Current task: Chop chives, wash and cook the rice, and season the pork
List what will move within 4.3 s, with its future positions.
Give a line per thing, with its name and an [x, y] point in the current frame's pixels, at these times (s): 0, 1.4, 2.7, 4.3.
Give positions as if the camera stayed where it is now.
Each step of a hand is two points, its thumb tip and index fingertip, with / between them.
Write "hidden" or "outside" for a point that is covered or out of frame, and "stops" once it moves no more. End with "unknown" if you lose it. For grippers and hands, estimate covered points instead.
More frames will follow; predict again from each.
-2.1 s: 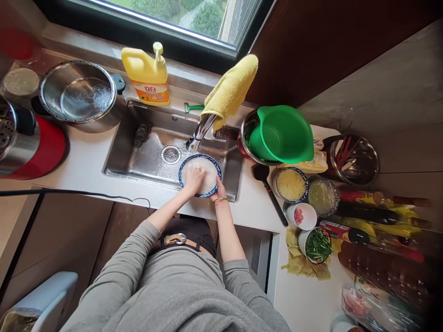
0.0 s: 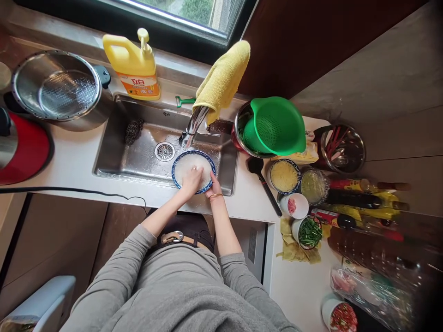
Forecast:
blue-patterned bowl of white rice: [194, 172] [198, 176] [203, 177] [210, 172]
left hand: [200, 177]/[200, 168] [201, 178]/[208, 171] [179, 154]/[189, 149] [188, 161]/[194, 161]
right hand: [208, 172]/[203, 168] [213, 175]/[208, 172] [219, 174]/[215, 173] [226, 168]/[220, 169]

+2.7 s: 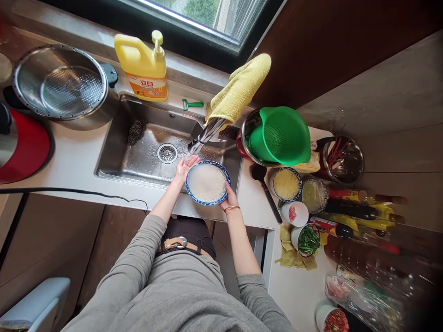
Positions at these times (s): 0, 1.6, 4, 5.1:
blue-patterned bowl of white rice: [208, 183] [215, 178] [211, 176] [190, 168]
left hand: [183, 158]/[194, 154] [192, 165]/[198, 165] [191, 165]/[193, 166] [171, 157]/[173, 155]
right hand: [224, 180]/[219, 179] [231, 175]/[225, 175] [223, 172]/[218, 171] [205, 168]/[199, 165]

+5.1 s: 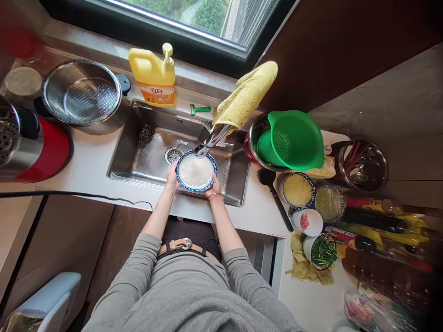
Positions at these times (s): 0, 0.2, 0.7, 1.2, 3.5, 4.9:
blue-patterned bowl of white rice: [197, 172] [196, 171] [198, 170] [198, 170] [214, 183] [216, 183]
left hand: [178, 160]/[180, 159] [178, 160]/[180, 157] [179, 159]/[182, 158] [180, 159]/[182, 157] [193, 167]/[198, 165] [197, 170]/[201, 168]
right hand: [211, 172]/[206, 169] [211, 171]/[205, 168] [213, 170]/[207, 167] [213, 170]/[207, 167] [231, 180]/[226, 179] unknown

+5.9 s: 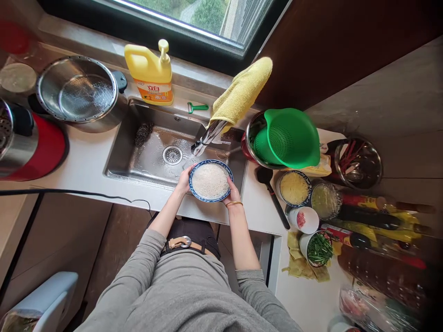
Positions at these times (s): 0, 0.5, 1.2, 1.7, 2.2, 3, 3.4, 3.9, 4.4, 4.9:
blue-patterned bowl of white rice: [210, 181] [195, 170] [171, 166] [166, 165] [184, 166] [205, 169] [206, 165] [209, 163] [213, 174] [213, 178]
left hand: [193, 166]/[196, 164] [173, 158]/[185, 156] [145, 164]/[157, 159] [140, 164]/[151, 158] unknown
right hand: [227, 176]/[224, 176] [213, 169]/[206, 166] [187, 142]/[183, 144] [182, 139]/[177, 141] [199, 157]/[190, 161] [220, 173]/[212, 172] [219, 168]/[211, 167] [222, 166]/[214, 166] [227, 177]/[221, 176] [227, 181]/[221, 179]

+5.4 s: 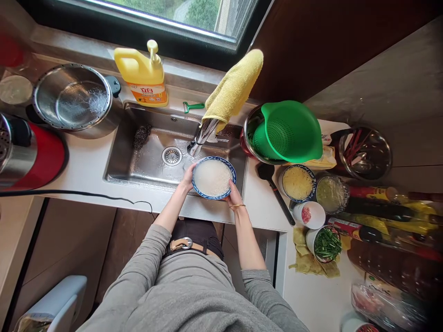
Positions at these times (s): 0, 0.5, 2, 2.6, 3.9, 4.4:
blue-patterned bowl of white rice: [213, 178] [214, 178] [214, 179] [213, 179] [170, 161] [174, 153]
left hand: [199, 163]/[203, 159] [198, 164]/[202, 161] [198, 166]/[202, 169] [197, 167]/[201, 170] [148, 159]/[151, 155] [148, 149]/[158, 145]
right hand: [228, 179]/[223, 177] [228, 179]/[225, 177] [228, 177]/[225, 175] [227, 177]/[224, 176] [181, 146]/[177, 148] [187, 140]/[184, 142]

